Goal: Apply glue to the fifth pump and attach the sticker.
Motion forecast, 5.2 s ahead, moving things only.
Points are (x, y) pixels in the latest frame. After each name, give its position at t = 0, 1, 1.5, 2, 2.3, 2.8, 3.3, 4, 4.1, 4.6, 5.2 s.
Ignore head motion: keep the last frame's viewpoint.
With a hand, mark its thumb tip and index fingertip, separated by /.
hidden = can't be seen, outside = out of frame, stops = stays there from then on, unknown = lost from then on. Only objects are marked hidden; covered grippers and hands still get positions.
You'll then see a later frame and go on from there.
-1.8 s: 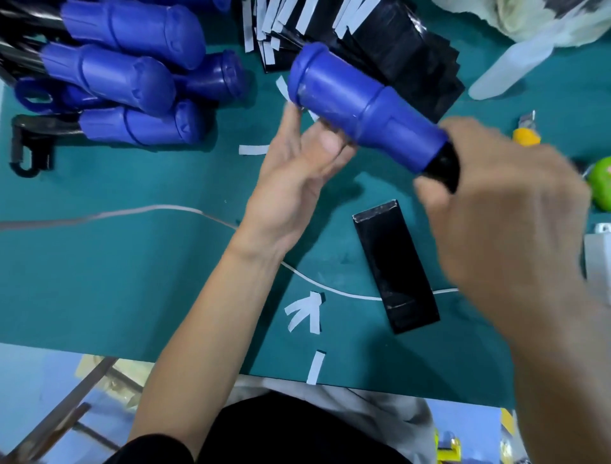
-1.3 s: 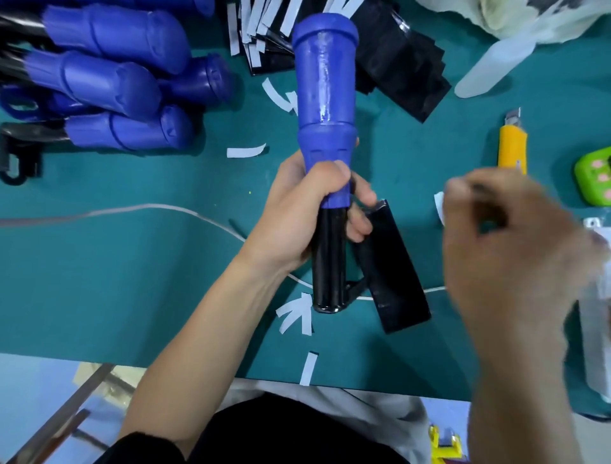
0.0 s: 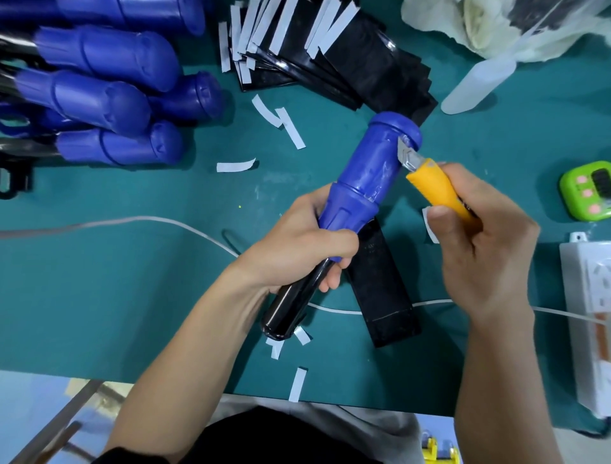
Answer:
blue and black hand pump: (344, 212) (339, 212) (349, 216) (351, 224) (352, 228) (350, 226) (335, 199) (319, 191) (314, 185) (275, 170) (380, 166)
yellow utility knife: (439, 189) (425, 181) (481, 163) (463, 199) stops
left hand: (350, 247)/(359, 225) (349, 240)/(344, 236) (350, 249)/(359, 232) (351, 264)/(363, 238) (352, 266)/(363, 241) (349, 266)/(365, 243) (338, 230)/(367, 209) (332, 210)/(362, 188) (324, 196)/(357, 180) (300, 168)/(303, 135) (321, 193)/(315, 162)
right hand: (439, 195)/(431, 177) (423, 186)/(417, 163) (474, 173)/(492, 152) (447, 163)/(453, 146) (438, 163)/(430, 166) (551, 134)/(537, 143) (537, 142)/(540, 152) (549, 144)/(519, 176) (538, 153)/(538, 131) (290, 257)/(314, 213) (416, 203)/(402, 176)

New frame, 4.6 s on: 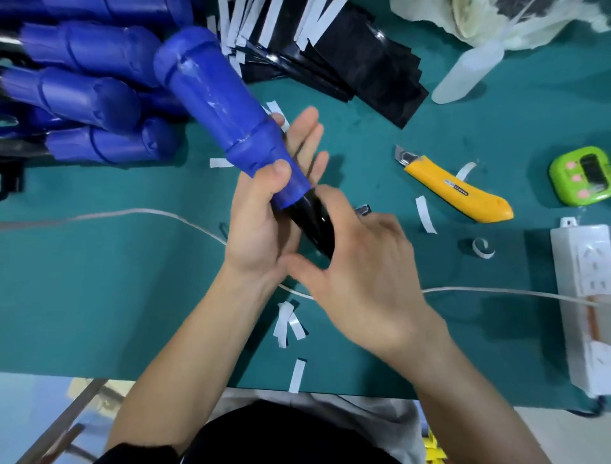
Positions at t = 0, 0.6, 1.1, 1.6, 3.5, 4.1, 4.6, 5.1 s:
blue and black hand pump: (267, 163) (372, 158) (385, 161) (384, 160) hidden hidden (339, 155) (335, 153)
translucent glue bottle: (468, 73) (468, 73) (468, 73) (472, 70) hidden hidden (388, 134) (384, 138)
left hand: (292, 160)/(294, 127) (315, 186)/(307, 155) (277, 193)/(296, 131) (277, 192)/(296, 134) unknown
right hand: (285, 250)/(308, 206) (409, 194)/(394, 167) (426, 182)/(410, 144) (450, 94)/(470, 60) unknown

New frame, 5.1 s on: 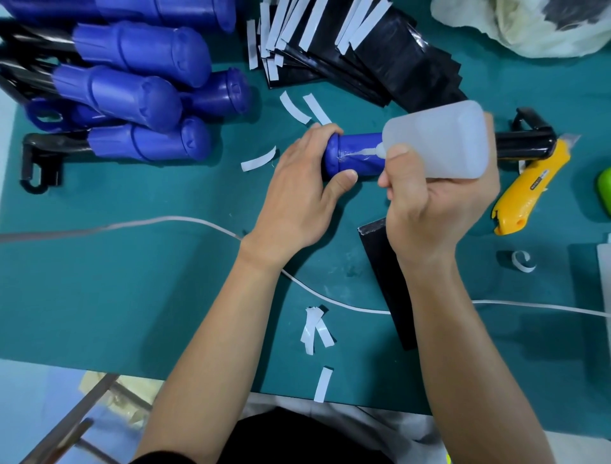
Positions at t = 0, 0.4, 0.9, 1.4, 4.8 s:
blue and black hand pump: (370, 158) (372, 159) (372, 158) (379, 158) (413, 162)
translucent glue bottle: (434, 142) (436, 144) (438, 143) (446, 143) (553, 70)
left hand: (351, 173)/(339, 142) (351, 174)/(340, 144) (351, 173)/(340, 143) (350, 173)/(340, 143) (343, 182)/(342, 138)
right hand: (401, 139)/(426, 135) (402, 139)/(425, 140) (405, 140)/(422, 144) (415, 143)/(425, 150) (437, 147)/(462, 151)

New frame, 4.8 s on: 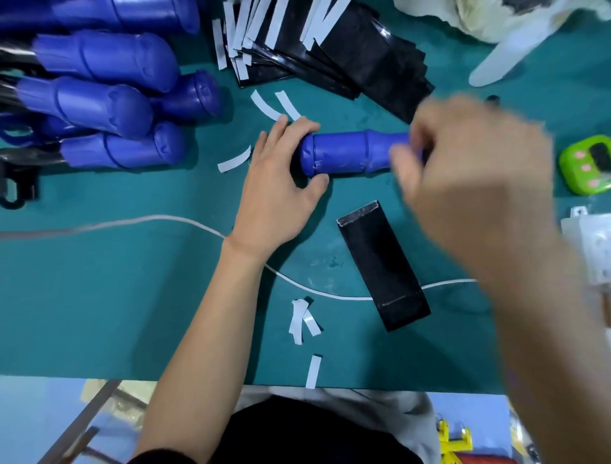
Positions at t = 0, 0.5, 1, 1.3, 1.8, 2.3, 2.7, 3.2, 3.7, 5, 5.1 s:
blue and black hand pump: (384, 152) (405, 151) (405, 151) (405, 151) (405, 151) (405, 151) (405, 151) (405, 151) (405, 151) (377, 152) (378, 152)
black ProTaper sticker: (384, 266) (369, 227) (344, 238) (343, 234) (345, 232) (346, 228) stops
left hand: (319, 176)/(314, 133) (290, 194)/(305, 113) (328, 217)/(321, 225) (331, 202)/(325, 205) (333, 200)/(314, 210) (331, 194)/(314, 205) (330, 188)/(314, 203) (332, 184)/(308, 201) (325, 168)/(313, 129) (326, 169)/(319, 133) (333, 167)/(321, 135)
right hand: (400, 138)/(424, 140) (375, 239)/(378, 252) (369, 214)/(366, 228) (361, 192)/(356, 203) (362, 190)/(361, 200) (361, 184)/(361, 196) (362, 181)/(362, 194) (360, 177)/(363, 195) (360, 178)/(363, 194) (364, 158)/(365, 129) (363, 158)/(363, 128)

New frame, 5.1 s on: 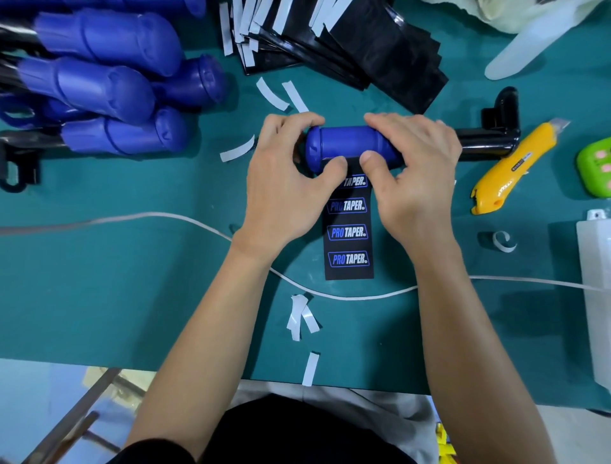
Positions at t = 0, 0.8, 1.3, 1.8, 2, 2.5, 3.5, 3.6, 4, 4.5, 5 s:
blue and black hand pump: (387, 145) (385, 144) (384, 143) (384, 143) (408, 145) (414, 135) (414, 140) (410, 146) (367, 207) (372, 228) (411, 147)
black ProTaper sticker: (349, 218) (349, 218) (349, 219) (348, 218) (349, 219) (339, 184) (343, 134) (340, 127) (324, 151) (342, 160) (460, 76)
left hand: (339, 159)/(328, 126) (336, 163)/(325, 129) (329, 148)/(322, 131) (315, 129)/(326, 127) (296, 123)/(325, 124) (332, 166)/(313, 106) (328, 163)/(307, 121) (333, 160)/(312, 123) (334, 139)/(327, 146) (328, 137)/(334, 165) (360, 220)/(381, 155)
right hand: (370, 151)/(372, 120) (376, 151)/(374, 119) (382, 154)/(372, 120) (373, 154)/(369, 121) (421, 175)/(406, 120) (435, 164)/(425, 128) (431, 157)/(411, 129) (419, 160)/(409, 150) (359, 203)/(346, 236) (334, 176)/(333, 170) (453, 104)/(432, 89)

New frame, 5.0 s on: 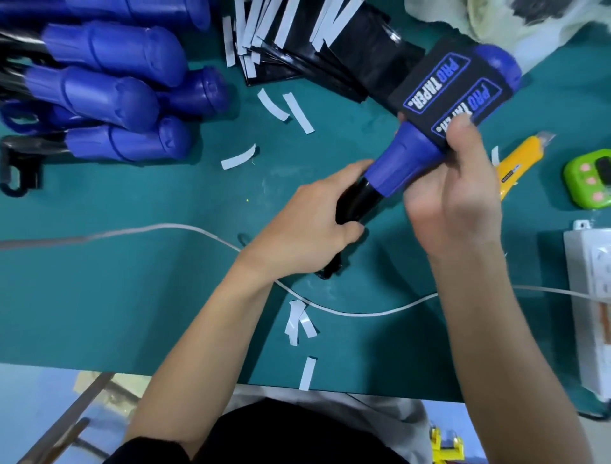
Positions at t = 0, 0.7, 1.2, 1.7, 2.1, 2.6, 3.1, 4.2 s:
blue and black hand pump: (406, 158) (333, 175) (357, 185) (356, 188) (355, 187) (354, 190) (350, 189) (354, 174)
black ProTaper sticker: (453, 94) (394, 179) (395, 191) (394, 188) (394, 185) (393, 186) (393, 183) (392, 175)
left hand: (357, 228)/(378, 166) (310, 196)/(331, 152) (377, 208)/(370, 161) (371, 201)/(361, 164) (372, 200)/(361, 166) (374, 200)/(363, 171) (377, 200)/(359, 138) (380, 190)/(363, 150)
right hand: (445, 120)/(426, 105) (380, 199)/(398, 160) (392, 203)/(397, 175) (390, 201)/(409, 168) (393, 200)/(412, 169) (404, 191)/(422, 186) (406, 185)/(425, 170) (389, 192)/(426, 140)

